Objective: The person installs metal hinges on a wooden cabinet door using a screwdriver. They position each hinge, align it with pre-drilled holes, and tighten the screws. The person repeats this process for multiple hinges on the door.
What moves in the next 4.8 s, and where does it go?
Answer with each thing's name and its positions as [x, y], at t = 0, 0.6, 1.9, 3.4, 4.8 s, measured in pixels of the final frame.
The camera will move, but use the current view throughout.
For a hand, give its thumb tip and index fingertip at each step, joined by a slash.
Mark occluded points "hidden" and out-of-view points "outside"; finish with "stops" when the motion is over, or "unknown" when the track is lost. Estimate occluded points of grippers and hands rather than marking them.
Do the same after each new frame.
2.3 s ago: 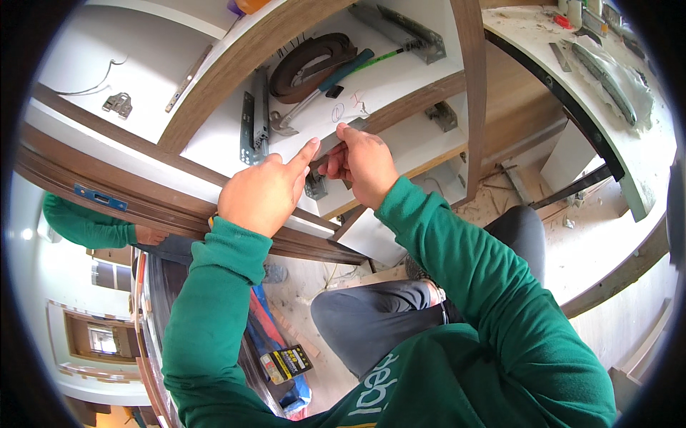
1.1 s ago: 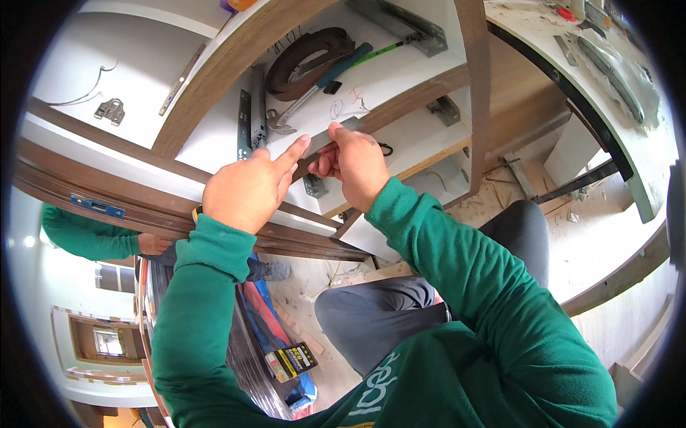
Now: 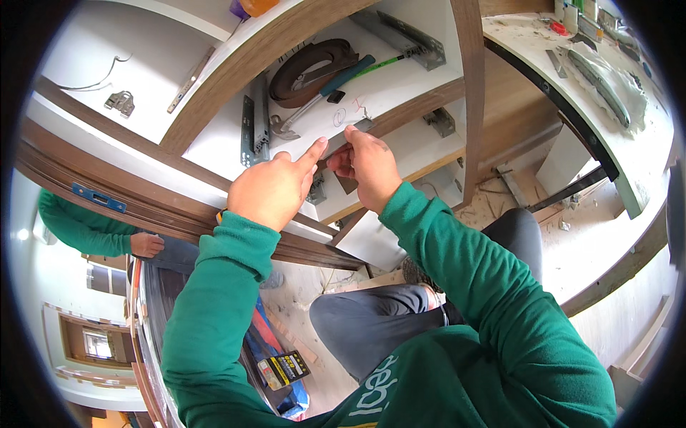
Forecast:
flat metal file with black and yellow handle: [330, 147] [330, 146] [334, 144] [369, 259] [381, 271]
left hand: [309, 172]/[322, 144] [304, 170]/[321, 142] [308, 169]/[326, 139] [366, 278]/[372, 273] [386, 277]/[390, 279]
right hand: [350, 128]/[338, 147] [349, 129]/[338, 147] [354, 127]/[341, 142] [391, 152]/[377, 118] [495, 211]/[509, 209]

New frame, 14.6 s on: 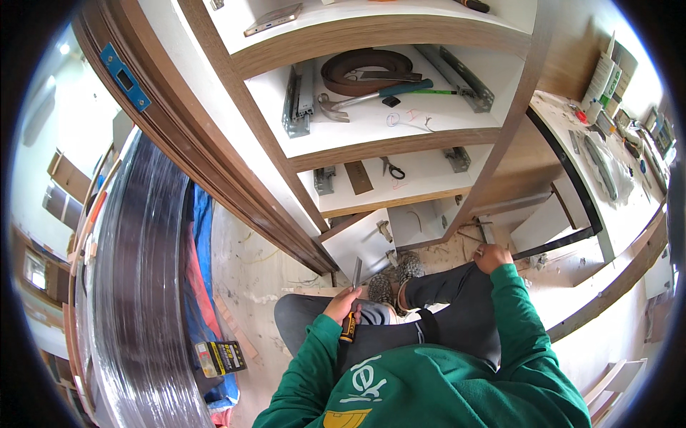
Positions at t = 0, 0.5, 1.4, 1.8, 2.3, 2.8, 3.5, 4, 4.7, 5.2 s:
flat metal file with black and yellow handle: [356, 281] [361, 276] [371, 280] [373, 270] [399, 244] [403, 249] [399, 255] [399, 255] [401, 258] hidden
left hand: [360, 288]/[358, 293] [367, 289]/[364, 296] [376, 296]/[375, 288] [379, 285]/[373, 265] [389, 268]/[404, 232] [392, 269]/[393, 242] [393, 270]/[386, 256] [393, 272]/[383, 260] [395, 271]/[385, 259] [397, 273]/[389, 258]
right hand: [474, 254]/[480, 253] [480, 245]/[484, 253] [477, 253]/[480, 254] [475, 250]/[481, 254] [475, 252]/[481, 253] [475, 252]/[481, 254] [475, 251]/[481, 252] [475, 252]/[481, 253] [429, 305]/[426, 257] [417, 307]/[408, 252]

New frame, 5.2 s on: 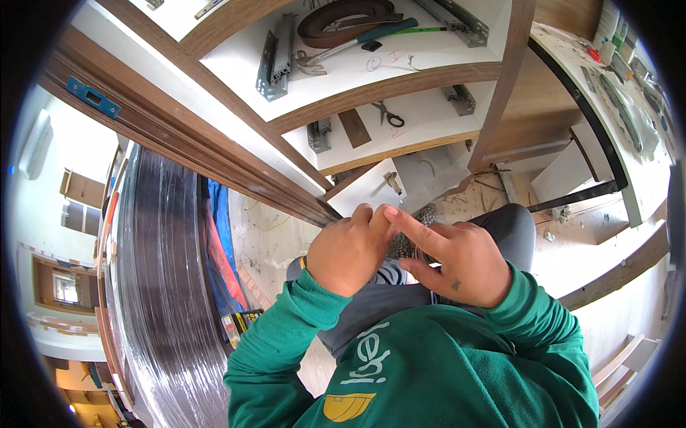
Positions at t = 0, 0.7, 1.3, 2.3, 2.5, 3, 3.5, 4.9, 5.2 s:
flat metal file with black and yellow handle: hidden hidden [401, 218] [358, 90] [360, 87] [369, 83] [371, 84] stops
left hand: [392, 230]/[382, 214] [398, 231]/[389, 214] [392, 235]/[383, 219] [341, 110]/[343, 83] [340, 103]/[345, 78] [337, 100]/[358, 74] [339, 102]/[363, 77] [341, 98]/[366, 74] [341, 94]/[365, 71]
right hand: [413, 268]/[395, 207] [417, 271]/[403, 216] [413, 275]/[397, 241] [388, 80]/[372, 92] [389, 77]/[373, 90] [390, 77]/[372, 88] [392, 73]/[376, 87] [395, 72]/[382, 84] [396, 69]/[380, 79]

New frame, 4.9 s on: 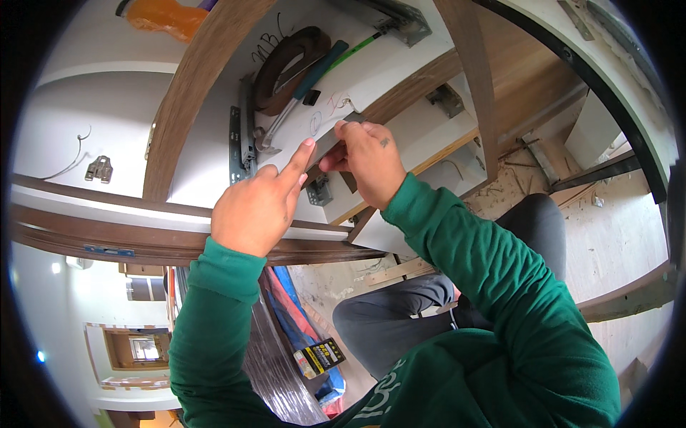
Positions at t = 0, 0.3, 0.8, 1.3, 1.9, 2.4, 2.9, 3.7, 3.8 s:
left hand: [295, 181]/[309, 142] [295, 175]/[308, 137] [297, 185]/[311, 145] [286, 186]/[302, 148] [281, 181]/[299, 145] [286, 179]/[303, 142] [294, 175]/[310, 138] [284, 183]/[301, 148] [285, 182]/[301, 148]
right hand: [339, 123]/[332, 142] [340, 118]/[329, 136] [341, 126]/[331, 145] [333, 132]/[320, 152] [332, 129]/[315, 151] [334, 128]/[320, 145] [343, 123]/[327, 140] [331, 132]/[320, 149] [332, 132]/[320, 148]

